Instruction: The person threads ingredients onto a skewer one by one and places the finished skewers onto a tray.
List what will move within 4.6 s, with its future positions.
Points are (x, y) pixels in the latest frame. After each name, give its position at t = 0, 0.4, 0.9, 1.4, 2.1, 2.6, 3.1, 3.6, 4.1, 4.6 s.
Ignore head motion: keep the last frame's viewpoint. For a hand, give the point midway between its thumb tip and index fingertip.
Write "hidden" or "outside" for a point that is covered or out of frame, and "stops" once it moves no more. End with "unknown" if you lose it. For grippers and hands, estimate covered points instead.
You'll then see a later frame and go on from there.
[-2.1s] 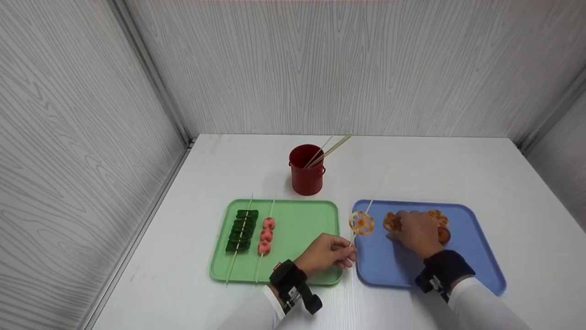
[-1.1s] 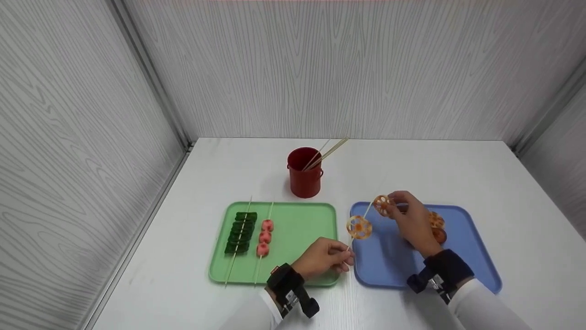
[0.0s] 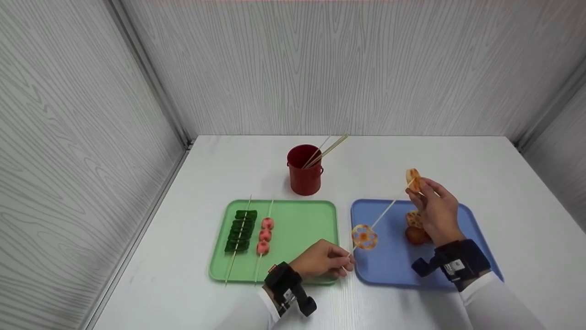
bamboo skewer: (381, 216) (382, 217) (383, 218) (385, 217) (385, 217) (381, 215) (374, 213) (368, 212) stops
lotus root slice: (364, 237) (364, 239) (364, 239) (365, 237) (364, 237) (366, 233) (364, 227) (362, 224) (356, 230) (355, 231)
lotus root slice: (414, 181) (417, 180) (418, 180) (422, 180) (424, 180) (409, 187) (384, 196) (371, 207) (364, 212) (365, 214)
left hand: (348, 258) (348, 260) (347, 258) (347, 255) (346, 256) (347, 252) (349, 248) stops
right hand: (415, 175) (419, 173) (423, 171) (428, 169) (430, 170) (414, 176) (390, 187) (377, 197) (370, 202) (371, 202)

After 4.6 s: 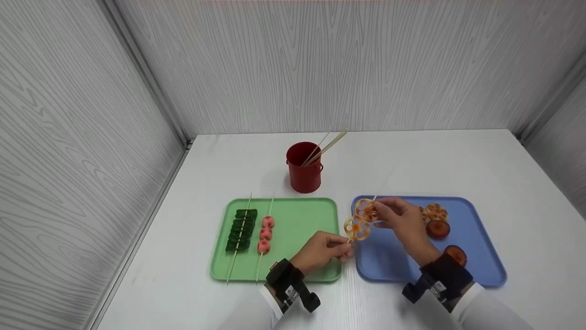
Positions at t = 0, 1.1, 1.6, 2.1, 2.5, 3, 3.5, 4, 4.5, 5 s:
bamboo skewer: (367, 210) (375, 210) (374, 210) (375, 210) (376, 210) (376, 212) (379, 214) (380, 214) (380, 214) (373, 213)
lotus root slice: (366, 211) (371, 215) stops
lotus root slice: (422, 214) (416, 213) (416, 213) (411, 210) (406, 206) (414, 183) (421, 175) (420, 174) (414, 179) (389, 194)
right hand: (372, 198) (409, 200) (411, 210) (404, 204) (406, 193) (415, 175) (423, 167) (422, 166) (417, 168) (395, 186)

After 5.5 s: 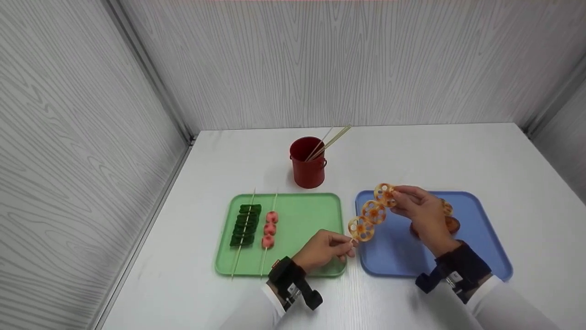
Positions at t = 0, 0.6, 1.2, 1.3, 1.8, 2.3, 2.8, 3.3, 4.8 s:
lotus root slice: (361, 229) (357, 233) (358, 232) (357, 232) (357, 233) (357, 235) (358, 235) (358, 235) (361, 241)
lotus root slice: (374, 213) (370, 217) (369, 215) (369, 216) (371, 217) (370, 218) (370, 219) (370, 220) (375, 226)
lotus root slice: (385, 194) (381, 199) (380, 197) (381, 198) (385, 199) (383, 201) (384, 202) (384, 203) (389, 211)
lotus root slice: (445, 207) (445, 207) (445, 207) (445, 207) (442, 207) (440, 206) (439, 206) (437, 204) (421, 180)
right hand: (390, 187) (386, 191) (385, 189) (387, 189) (409, 183) (435, 194) (437, 203) (434, 200) (426, 173)

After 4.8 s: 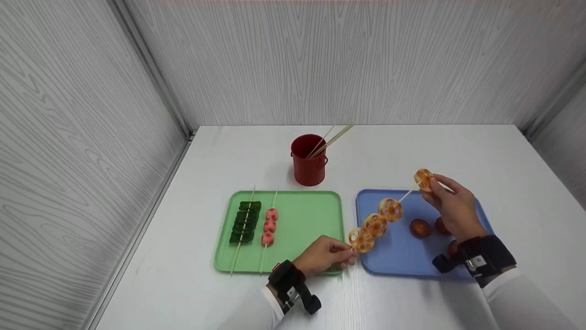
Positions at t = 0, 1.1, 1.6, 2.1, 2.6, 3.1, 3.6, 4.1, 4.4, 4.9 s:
bamboo skewer: (386, 214) (387, 216) (385, 215) (382, 213) (380, 215) (379, 216) (372, 221) (341, 214) (312, 221) (294, 229)
lotus root slice: (362, 240) (362, 241) (362, 238) (361, 238) (358, 240) (358, 241) (352, 245) (326, 240) (306, 242) (292, 245)
lotus root slice: (375, 225) (376, 227) (375, 224) (374, 222) (372, 224) (371, 227) (365, 229) (336, 223) (312, 224) (294, 230)
lotus root slice: (390, 210) (391, 213) (390, 208) (388, 207) (386, 208) (386, 209) (379, 213) (346, 206) (316, 208) (295, 214)
lotus root slice: (424, 180) (423, 182) (408, 188) (402, 190) (399, 192) (399, 192) (394, 197) (356, 190) (321, 193) (298, 200)
left hand: (351, 251) (351, 251) (351, 249) (351, 249) (349, 251) (349, 254) (341, 257) (319, 254) (304, 259) (292, 261)
right hand: (427, 173) (424, 173) (409, 181) (403, 183) (400, 185) (398, 185) (399, 191) (394, 230) (394, 258) (394, 271)

